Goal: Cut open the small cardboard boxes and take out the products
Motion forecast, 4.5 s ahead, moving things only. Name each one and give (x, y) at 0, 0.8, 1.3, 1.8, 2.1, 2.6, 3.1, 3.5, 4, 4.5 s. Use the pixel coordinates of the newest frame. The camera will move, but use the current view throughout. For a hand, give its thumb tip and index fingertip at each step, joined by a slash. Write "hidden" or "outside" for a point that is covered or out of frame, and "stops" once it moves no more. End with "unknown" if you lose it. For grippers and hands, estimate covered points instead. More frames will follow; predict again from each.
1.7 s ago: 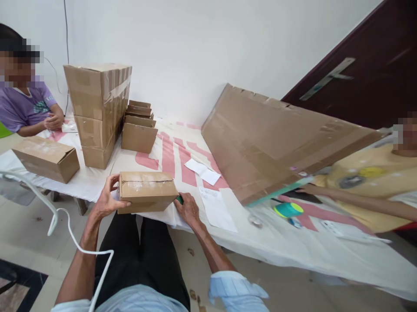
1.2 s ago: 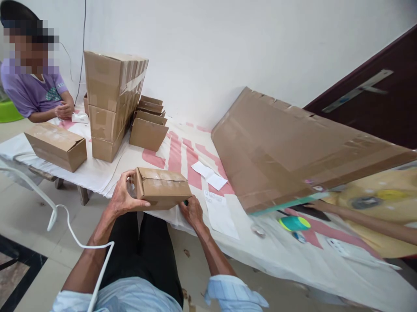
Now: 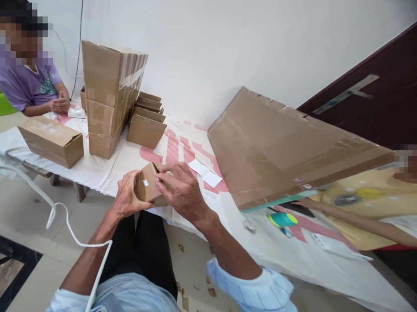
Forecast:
small taped cardboard box: (151, 185) (153, 187) (154, 187) (160, 183) (150, 180) (149, 177) stops
small white sticker: (146, 183) (150, 179) (153, 176) (173, 165) (213, 172) (234, 205) (217, 192) (214, 190) (215, 192) (211, 191)
left hand: (151, 205)/(142, 173) (159, 205)/(150, 174) (160, 205)/(152, 172) (146, 199)/(137, 170) (134, 191)/(126, 165) (135, 184)/(126, 162) stops
right hand: (160, 179)/(154, 180) (155, 185)/(154, 188) (155, 175)/(155, 181) (172, 161)/(176, 170) (215, 171)/(215, 177) (233, 206)/(231, 210) (217, 193)/(217, 196) (214, 191)/(213, 195) (214, 192)/(215, 198) (212, 195)/(210, 195)

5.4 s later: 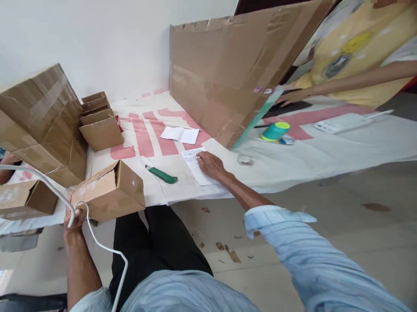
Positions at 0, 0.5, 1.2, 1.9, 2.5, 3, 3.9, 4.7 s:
small taped cardboard box: (109, 192) (125, 195) (123, 202) (122, 205) (123, 202) (122, 195) (121, 200) (129, 196)
green utility knife: (162, 174) (163, 175) (133, 171) (108, 194) (162, 161) (164, 183) hidden (176, 188)
green product canister: hidden hidden hidden hidden hidden hidden (124, 196) (132, 193)
left hand: (80, 205)/(82, 186) (108, 212)/(98, 190) (111, 211)/(104, 193) (114, 212)/(106, 194) (112, 210)/(103, 189) (110, 211)/(96, 181) (101, 224)/(97, 186) (114, 224)/(99, 189)
right hand: (198, 159)/(195, 157) (164, 179)/(166, 175) (143, 169)/(147, 170) (116, 189)/(121, 191) (166, 159)/(168, 161) (161, 173)/(159, 171) (142, 207)/(141, 205) (143, 190)/(135, 189)

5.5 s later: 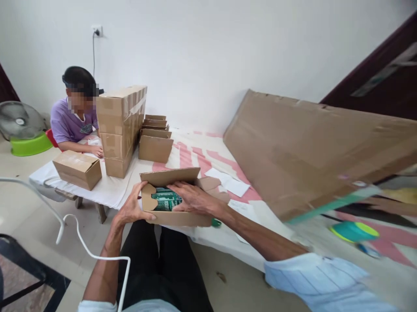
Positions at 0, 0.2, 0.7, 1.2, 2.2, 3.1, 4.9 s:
small taped cardboard box: (176, 199) (182, 194) (189, 191) (183, 196) (178, 199) (178, 199) (180, 189)
green product canister: (168, 198) (174, 195) (179, 190) (179, 192) (164, 157) (166, 142) (163, 150)
left hand: (157, 220)/(148, 181) (160, 215)/(152, 178) (163, 214)/(157, 174) (157, 215)/(154, 175) (164, 167)/(155, 142) unknown
right hand: (174, 209)/(165, 189) (178, 203)/(169, 184) (186, 198)/(177, 179) (188, 200)/(179, 180) (180, 159)/(165, 152) (181, 145)/(169, 136) (197, 169)/(200, 177)

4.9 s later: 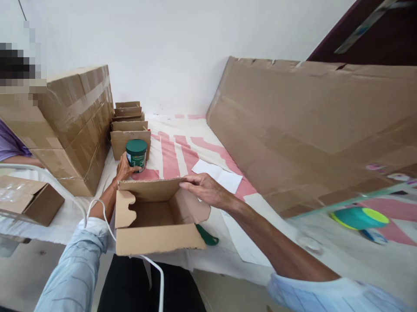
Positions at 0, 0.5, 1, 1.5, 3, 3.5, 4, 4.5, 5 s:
small taped cardboard box: (158, 217) (136, 173) (126, 167) (131, 157) (129, 149) (123, 160) stops
green utility knife: (206, 235) (206, 235) (206, 235) (190, 220) (197, 228) (185, 220) (184, 219) (186, 219) (185, 216)
green product canister: (136, 155) (140, 132) (140, 132) (140, 132) (140, 132) (140, 132) hidden hidden hidden
left hand: (140, 169)/(131, 154) (108, 200)/(109, 202) (138, 184)/(134, 194) (141, 173)/(138, 180) (144, 164)/(144, 173) (136, 192)/(138, 187) (129, 232)/(130, 222) (91, 249)/(91, 237) (94, 244)/(93, 232)
right hand: (177, 186)/(183, 193) (157, 158)/(164, 163) (165, 158)/(165, 165) (188, 220)/(186, 212) unknown

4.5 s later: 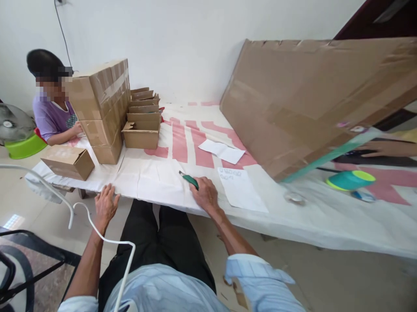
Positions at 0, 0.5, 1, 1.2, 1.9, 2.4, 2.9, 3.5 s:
small taped cardboard box: (68, 163) (68, 163) (68, 163) (68, 163) (68, 163) (68, 164) (69, 165) (91, 169)
left hand: (117, 195)/(116, 189) (119, 191)/(117, 186) (112, 189)/(110, 184) (113, 188)/(109, 182) (107, 198)/(105, 190) (82, 171)/(68, 162) (81, 166)/(68, 160) (104, 171)/(92, 160)

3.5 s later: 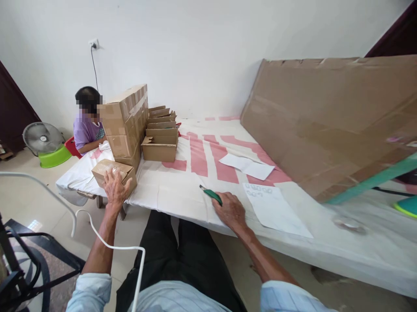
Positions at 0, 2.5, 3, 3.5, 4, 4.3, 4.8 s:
small taped cardboard box: (114, 177) (121, 167) (116, 178) (161, 186) (168, 186) (174, 186) (175, 184)
green utility knife: (212, 194) (212, 193) (212, 194) (212, 193) (214, 195) (219, 200) (219, 201)
left hand: (127, 178)/(116, 169) (151, 242)/(182, 228) (105, 167)/(98, 165) (142, 191)/(137, 170) (150, 199)/(143, 173) (163, 203)/(150, 175) (172, 206)/(156, 175)
right hand: (214, 198)/(213, 195) (215, 197)/(213, 194) (215, 198)/(213, 195) (215, 198)/(214, 195) (216, 199)/(215, 195) (216, 200)/(215, 198) (196, 173)/(192, 168)

